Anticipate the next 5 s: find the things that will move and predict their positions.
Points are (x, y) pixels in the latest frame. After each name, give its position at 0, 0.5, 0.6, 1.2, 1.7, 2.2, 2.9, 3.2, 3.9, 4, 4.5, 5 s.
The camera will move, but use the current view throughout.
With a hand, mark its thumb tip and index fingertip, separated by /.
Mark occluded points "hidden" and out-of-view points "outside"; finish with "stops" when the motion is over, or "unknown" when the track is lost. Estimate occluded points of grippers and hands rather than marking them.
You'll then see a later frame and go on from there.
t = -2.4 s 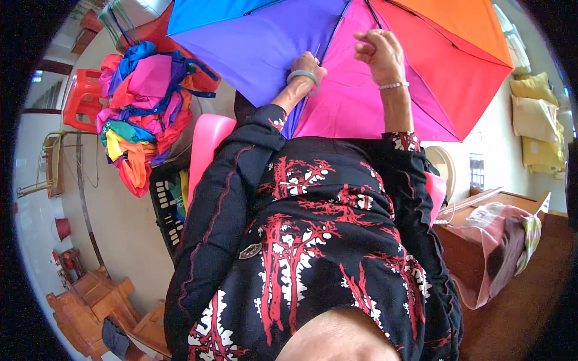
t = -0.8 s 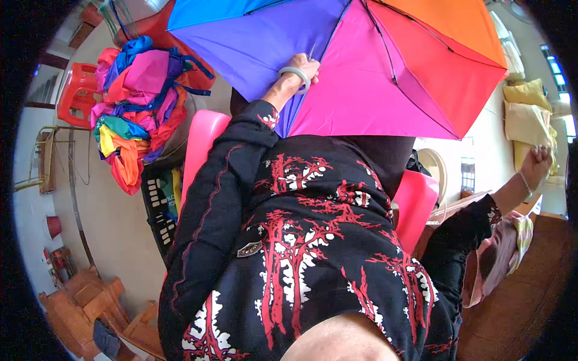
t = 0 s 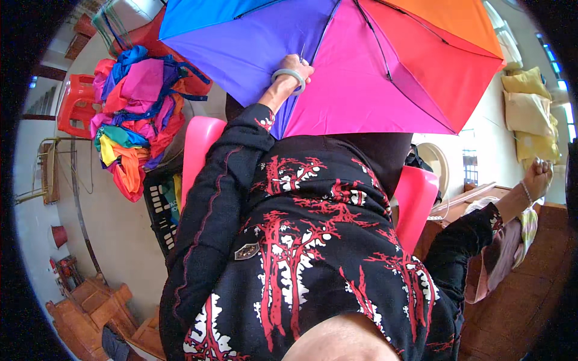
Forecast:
rainbow umbrella: (336, 41) (334, 38) (339, 37) (348, 3) outside outside outside (342, 16) (335, 38) stops
sewing needle with dark thread: (538, 164) (540, 152) (544, 149) hidden (401, 23) (341, 55) (348, 63) (353, 61) (314, 60) (311, 60) (317, 65) (423, 50)
left hand: (312, 69)/(307, 71) (305, 68)/(299, 68) (308, 67)/(302, 68) (322, 66)/(318, 65) (312, 61)/(310, 63) (320, 63)/(317, 63) (318, 59)/(316, 65) (314, 50)/(314, 54) (308, 48)/(308, 52) (306, 48)/(305, 52) (309, 56)/(307, 59) (310, 59)/(307, 60)
right hand: (548, 161)/(546, 172) (550, 151)/(548, 162) (554, 148)/(551, 154) unknown

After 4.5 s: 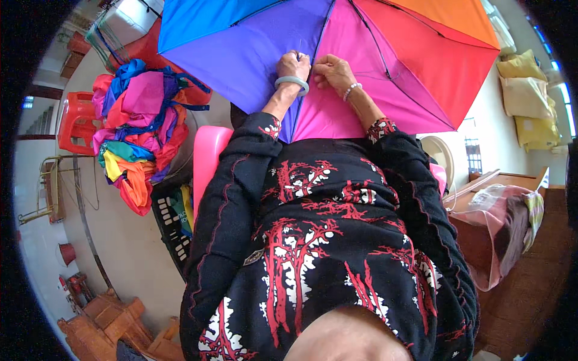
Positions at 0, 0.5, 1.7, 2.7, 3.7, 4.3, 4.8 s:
rainbow umbrella: (330, 41) (327, 41) (324, 46) (322, 50) (323, 52) (326, 46) (326, 42)
sewing needle with dark thread: (314, 66) (415, 42) (368, 41) (385, 41) (339, 55) (369, 44) (365, 38)
right hand: (317, 66)/(317, 66) (422, 31)/(422, 31) (368, 40)/(369, 39) (383, 39)/(387, 39) (345, 57)/(347, 59) (373, 41)/(378, 43) (366, 35)/(369, 36)

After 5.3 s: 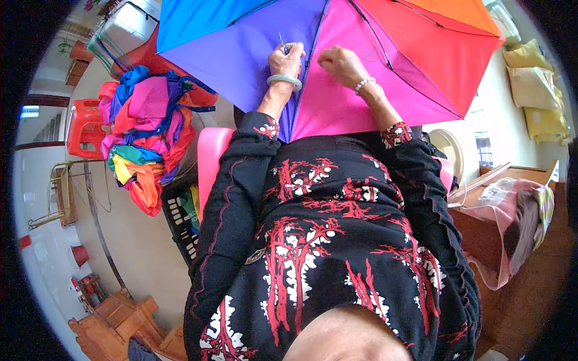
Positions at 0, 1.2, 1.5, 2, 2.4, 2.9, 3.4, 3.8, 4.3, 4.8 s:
sewing needle with dark thread: (319, 60) (332, 40) (355, 35) (318, 50) (333, 35) (396, 10) (442, 22) (439, 29) (496, 57) (345, 36)
small thread snips: (284, 49) (291, 50) (292, 50) (294, 49) (297, 50) (292, 51) (290, 53) (303, 54) (318, 56) (306, 53)
left hand: (300, 45)/(301, 52) (300, 51)/(298, 57) (302, 51)/(301, 56) (306, 50)/(302, 55) (306, 51)/(304, 57) (304, 49)/(303, 57) (303, 54)/(302, 59) (308, 61)/(304, 61) (319, 61)/(315, 58) (316, 56)/(312, 56)
right hand: (325, 60)/(323, 55) (338, 28)/(334, 29) (363, 21)/(359, 21) (321, 52)/(322, 48) (333, 35)/(334, 34) outside (464, 12)/(466, 23) (470, 28)/(472, 29) (516, 65)/(513, 60) (349, 37)/(348, 35)

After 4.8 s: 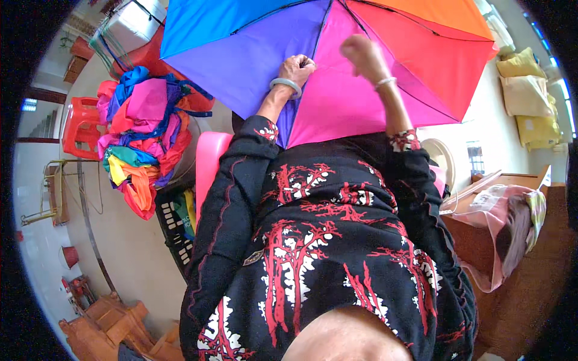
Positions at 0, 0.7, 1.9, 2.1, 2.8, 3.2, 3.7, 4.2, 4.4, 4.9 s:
rainbow umbrella: (327, 42) (323, 48) (321, 50) (317, 49) (318, 50) (321, 52) (321, 56) (318, 55) stops
sewing needle with dark thread: (343, 47) (329, 62) (314, 73) stops
small thread snips: (304, 62) (289, 57) (299, 65) (293, 63) (287, 64) (293, 67) (300, 71) (300, 69) (299, 74) (302, 76)
left hand: (314, 66)/(310, 65) (299, 56)/(300, 62) (306, 74)/(292, 67) (302, 72)/(290, 67) (294, 66)/(291, 67) (297, 71)/(291, 65) (301, 82)/(292, 71) (304, 75)/(296, 68) (300, 80)/(293, 73) (305, 84)/(298, 75)
right hand: (347, 48)/(346, 46) (331, 65)/(333, 61) (315, 76)/(317, 74) (312, 75)/(315, 74) stops

